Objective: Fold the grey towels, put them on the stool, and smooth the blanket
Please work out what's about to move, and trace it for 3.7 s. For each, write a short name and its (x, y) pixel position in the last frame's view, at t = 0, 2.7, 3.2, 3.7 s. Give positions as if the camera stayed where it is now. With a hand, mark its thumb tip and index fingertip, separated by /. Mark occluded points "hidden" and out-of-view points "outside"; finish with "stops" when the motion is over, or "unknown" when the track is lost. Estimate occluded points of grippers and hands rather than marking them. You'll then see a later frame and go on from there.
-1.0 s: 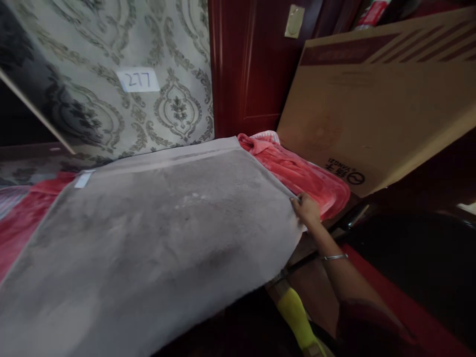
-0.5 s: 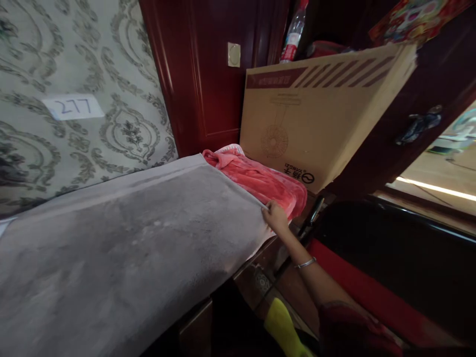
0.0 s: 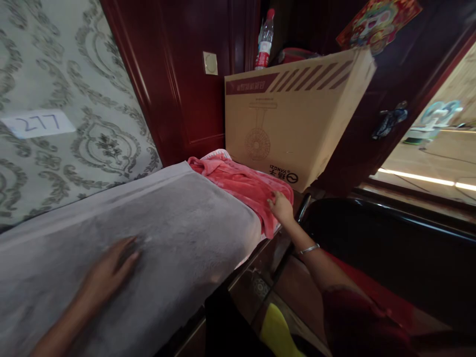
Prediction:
red fleece blanket: (249, 186) hidden (227, 186) (242, 191)

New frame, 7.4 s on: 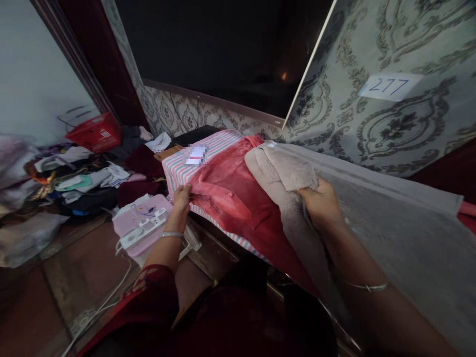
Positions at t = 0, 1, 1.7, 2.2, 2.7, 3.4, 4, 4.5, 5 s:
grey towel: (372, 233) (378, 236) (340, 216) (340, 222) (339, 221) (336, 221) stops
red fleece blanket: (238, 198) (233, 192) outside stops
left hand: (189, 183)/(187, 188) (251, 215)/(249, 228) (203, 199)/(202, 203) unknown
right hand: (289, 182)/(291, 179) (288, 176)/(286, 171) (249, 222)/(236, 203) (237, 235)/(225, 216) (296, 223)/(286, 212) (410, 273)/(413, 261) (410, 274)/(415, 261) (409, 274)/(415, 262) (339, 222)/(343, 209)

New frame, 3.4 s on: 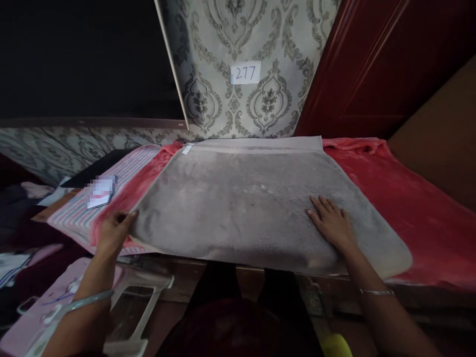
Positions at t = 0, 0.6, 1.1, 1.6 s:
right hand: (309, 209)/(310, 198) (310, 210)/(312, 198) (309, 210)/(312, 199) (260, 196)/(260, 183)

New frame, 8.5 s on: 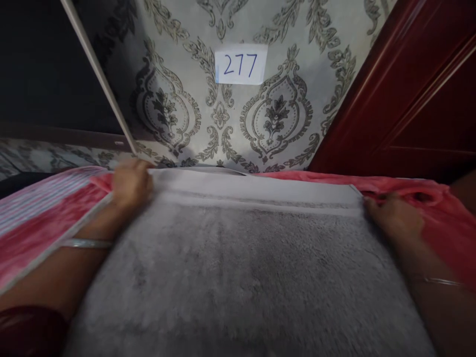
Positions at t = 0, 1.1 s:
grey towel: (242, 263) (225, 296)
left hand: (153, 176)/(157, 169) (168, 235)/(178, 214)
right hand: (365, 192)/(374, 196) (320, 249)/(312, 226)

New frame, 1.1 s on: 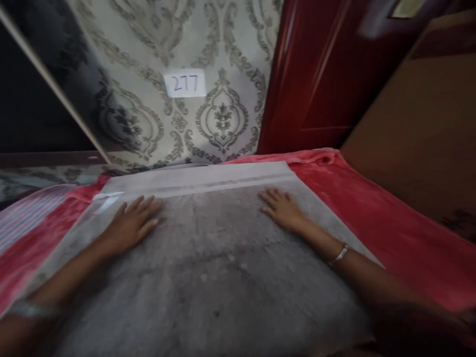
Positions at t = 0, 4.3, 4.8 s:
grey towel: (208, 253) (235, 255) (209, 254)
left hand: (157, 222)/(161, 207) (22, 307)/(22, 290) (45, 290)/(33, 275)

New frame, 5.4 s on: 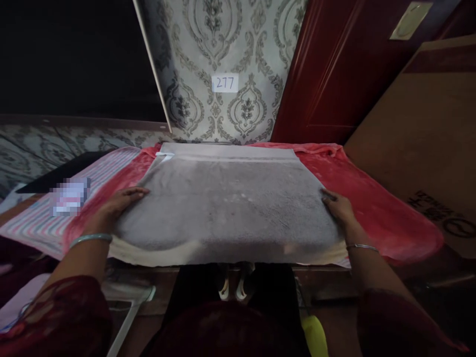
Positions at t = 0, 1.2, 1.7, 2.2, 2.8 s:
grey towel: (229, 203) (226, 200) (220, 205) (225, 204) (230, 206)
left hand: (148, 195)/(147, 192) (138, 196)/(138, 186) unknown
right hand: (322, 199)/(321, 191) (330, 200)/(328, 189) (329, 198)/(324, 191) (330, 200)/(327, 199) (316, 199)/(310, 193)

